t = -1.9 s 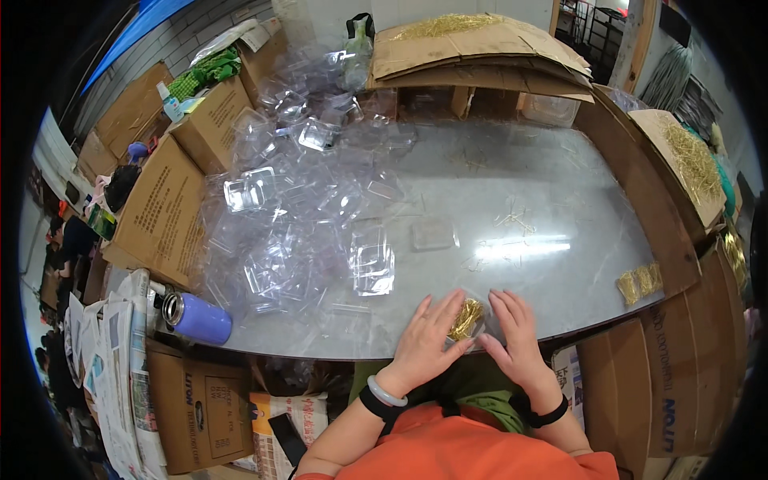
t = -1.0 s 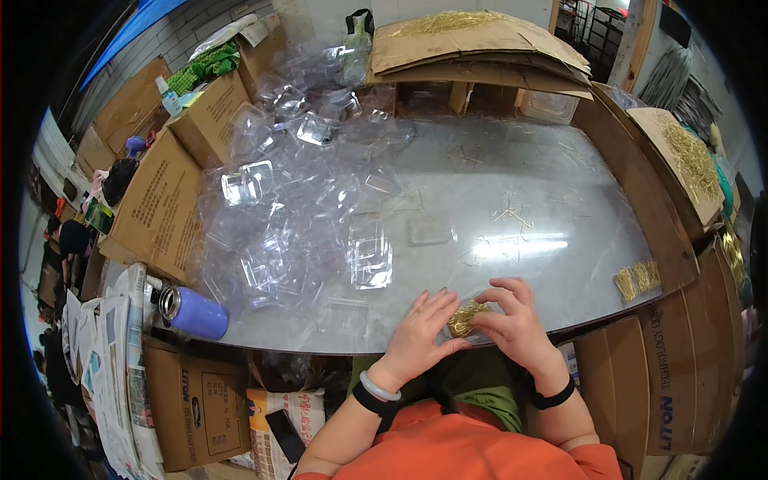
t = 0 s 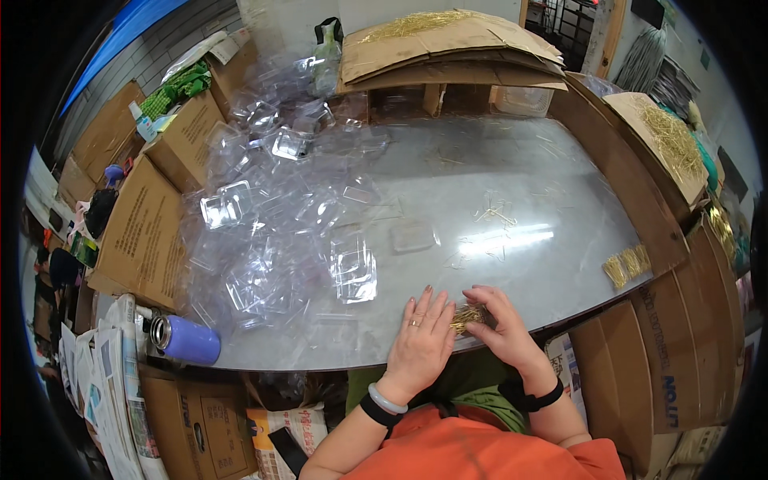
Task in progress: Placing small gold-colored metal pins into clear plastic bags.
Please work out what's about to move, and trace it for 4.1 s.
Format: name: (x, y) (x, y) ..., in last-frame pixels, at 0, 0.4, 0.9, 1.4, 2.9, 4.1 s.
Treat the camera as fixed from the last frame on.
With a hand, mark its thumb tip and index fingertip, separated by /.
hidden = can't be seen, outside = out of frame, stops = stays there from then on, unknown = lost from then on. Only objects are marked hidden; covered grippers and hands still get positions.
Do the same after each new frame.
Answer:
clear plastic pack of gold pins: (466, 318) (466, 320) (462, 319) (449, 321) (460, 307) (472, 301)
left hand: (451, 331)/(450, 300) (450, 334)/(454, 307) (455, 340)/(444, 297) (451, 347)/(430, 290) (450, 322)/(440, 288) (465, 320)/(456, 282)
right hand: (468, 329)/(465, 295) (469, 323)/(472, 294) (467, 329)/(464, 296) (458, 341)/(459, 305) (454, 331)/(471, 283) (492, 298)/(494, 280)

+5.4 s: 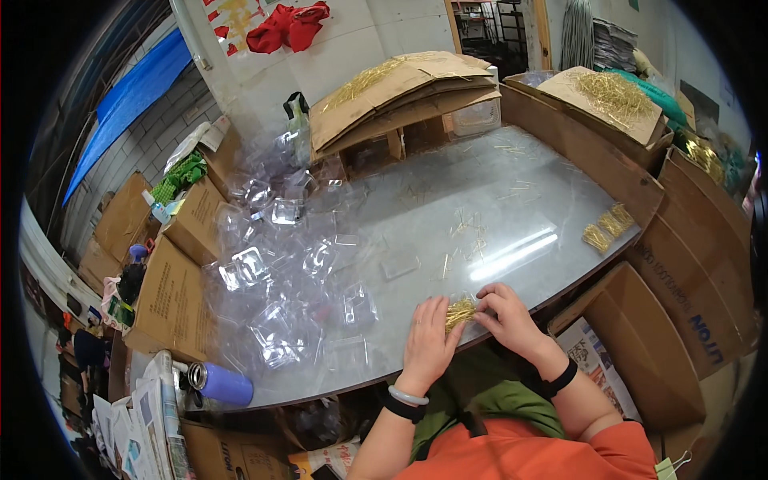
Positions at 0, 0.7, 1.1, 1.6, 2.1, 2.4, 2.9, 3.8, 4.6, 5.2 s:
clear plastic pack of gold pins: (460, 312) (460, 320) (454, 308) (449, 323) (449, 337) (448, 334) (455, 332) (565, 267) (586, 261) (580, 260)
left hand: (461, 325)/(444, 299) (457, 328)/(439, 296) (455, 326)/(430, 312) (465, 336)/(434, 308) (464, 348)/(435, 321) (462, 346)/(437, 319) (457, 343)/(445, 320) (429, 339)/(400, 308) (430, 340)/(410, 312) (427, 338)/(408, 311)
right hand: (475, 319)/(482, 311) (478, 315)/(469, 301) (477, 304)/(478, 289) (456, 307)/(450, 293) (461, 313)/(452, 301) (467, 316)/(459, 303) (459, 323)/(452, 307) (560, 279)/(578, 261) (614, 261)/(611, 265) (605, 256)/(600, 262)

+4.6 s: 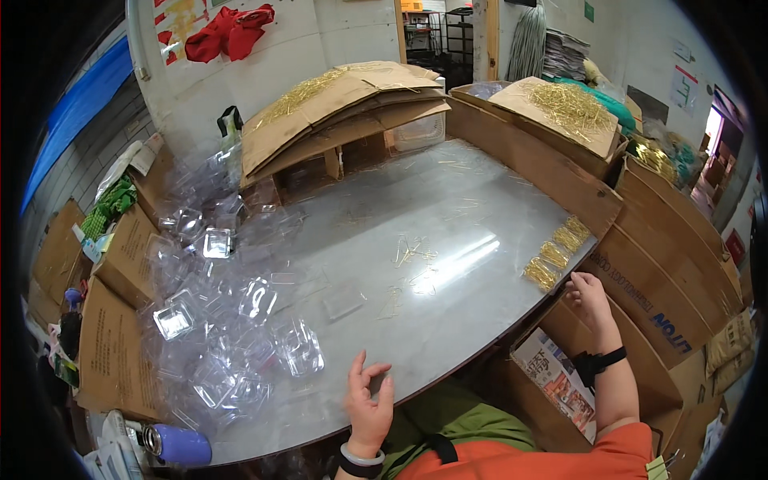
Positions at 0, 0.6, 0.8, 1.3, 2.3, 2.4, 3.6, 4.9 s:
clear plastic pack of gold pins: (541, 275) (536, 275) (530, 275) (526, 270) (528, 358) (525, 358) hidden hidden
clear plastic pack of gold pins: (554, 254) (554, 254) (554, 254) (551, 253) (547, 337) (544, 337) hidden hidden
left hand: (387, 381)/(361, 353) (384, 380)/(359, 352) (384, 380)/(361, 352) (377, 379)/(354, 351) (364, 383)/(347, 366) (363, 383)/(345, 366) (381, 389)/(366, 368) (387, 416)/(359, 396)
right hand: (572, 274)/(568, 276) (562, 270)/(558, 277) (558, 269)/(553, 276) (552, 267)/(547, 274) (547, 354)/(544, 357) (543, 355)/(540, 357) (503, 213)/(494, 206) (375, 187)/(383, 173)

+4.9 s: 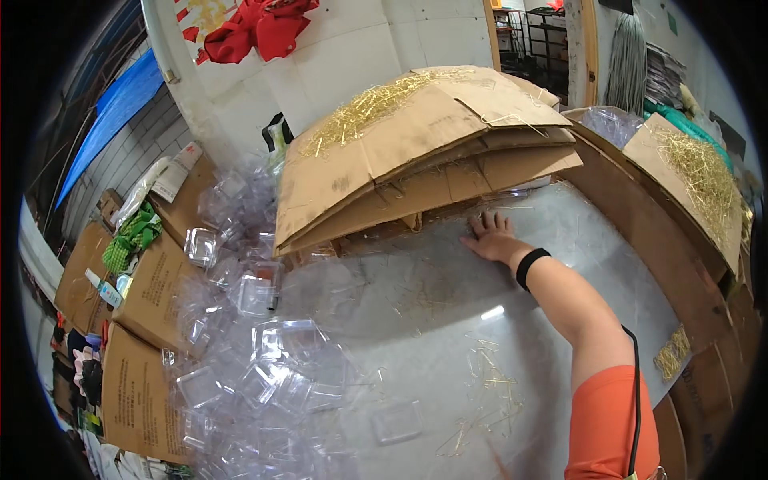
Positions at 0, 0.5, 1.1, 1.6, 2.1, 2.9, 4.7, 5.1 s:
bunch of loose gold pins: (493, 384) (493, 384) (440, 384) (419, 391) (413, 390) (447, 426) (437, 448) (437, 448)
small empty clear plastic tray: (397, 421) (397, 421) (397, 421) (397, 421) (397, 421) (432, 473) hidden (418, 381)
pile of empty clear clamshells: (262, 366) (262, 366) (262, 366) (262, 366) (262, 366) (262, 366) (268, 390) (261, 399)
left hand: outside outside outside outside outside outside/(413, 479) outside outside
right hand: (463, 239)/(475, 216) (435, 297)/(439, 271) (416, 393)/(394, 369) (352, 298)/(340, 283) (377, 353)/(369, 323) (432, 415)/(414, 384) (369, 429)/(350, 403) outside

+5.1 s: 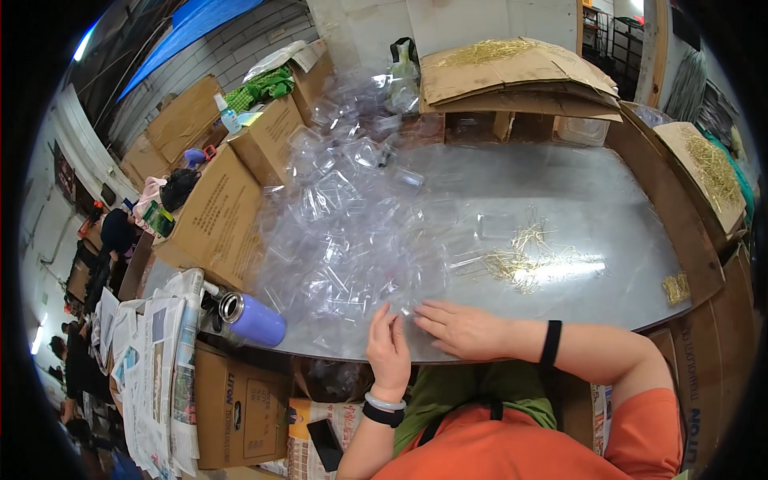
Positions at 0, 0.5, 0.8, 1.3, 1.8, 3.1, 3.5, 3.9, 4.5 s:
bunch of loose gold pins: (515, 262) (515, 262) (515, 262) (515, 262) (506, 289) (516, 311) (518, 317) (521, 321) (513, 322)
left hand: (399, 319)/(395, 315) (405, 322)/(400, 312) (397, 322)/(395, 315) (420, 336)/(411, 311) (477, 350)/(457, 315) (509, 336)/(501, 303) (503, 341)/(501, 305) (501, 345)/(499, 309) (502, 346)/(495, 299)
right hand: (435, 343)/(419, 318) (493, 356)/(483, 320) (425, 367)/(418, 334) (489, 352)/(491, 310) (495, 336)/(493, 311) (527, 304)/(538, 283) (514, 336)/(519, 304) (533, 337)/(536, 312) (510, 342)/(513, 305)

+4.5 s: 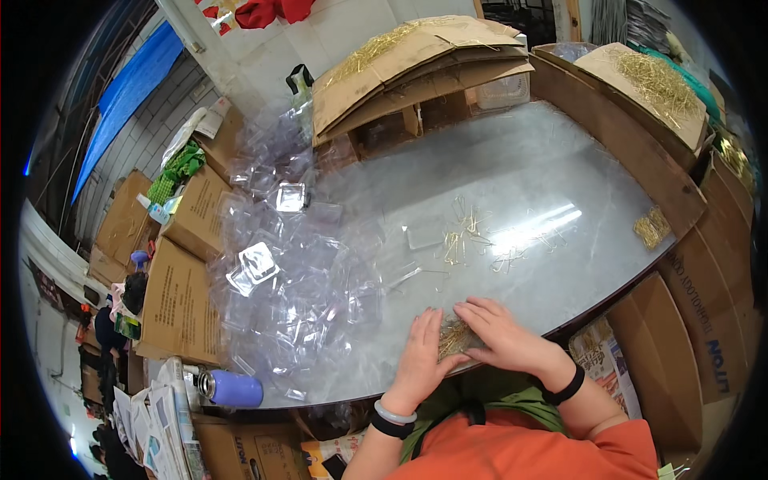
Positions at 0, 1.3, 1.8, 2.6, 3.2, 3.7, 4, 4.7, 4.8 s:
bunch of loose gold pins: (452, 338) (440, 341) (445, 340) (443, 334) (449, 336) (474, 332) (483, 327) (474, 331) (474, 330)
left hand: (463, 355)/(440, 312) (429, 355)/(413, 327) (436, 350)/(425, 332) (445, 348)/(435, 327) (448, 358)/(429, 318) (475, 351)/(458, 315) (474, 341)/(467, 311) stops
right hand: (469, 350)/(459, 314) (463, 346)/(452, 327) (461, 346)/(450, 320) (461, 355)/(449, 320) (466, 357)/(449, 319) (486, 343)/(478, 303) (507, 337)/(500, 308) (490, 339)/(470, 294) (486, 346)/(469, 302)

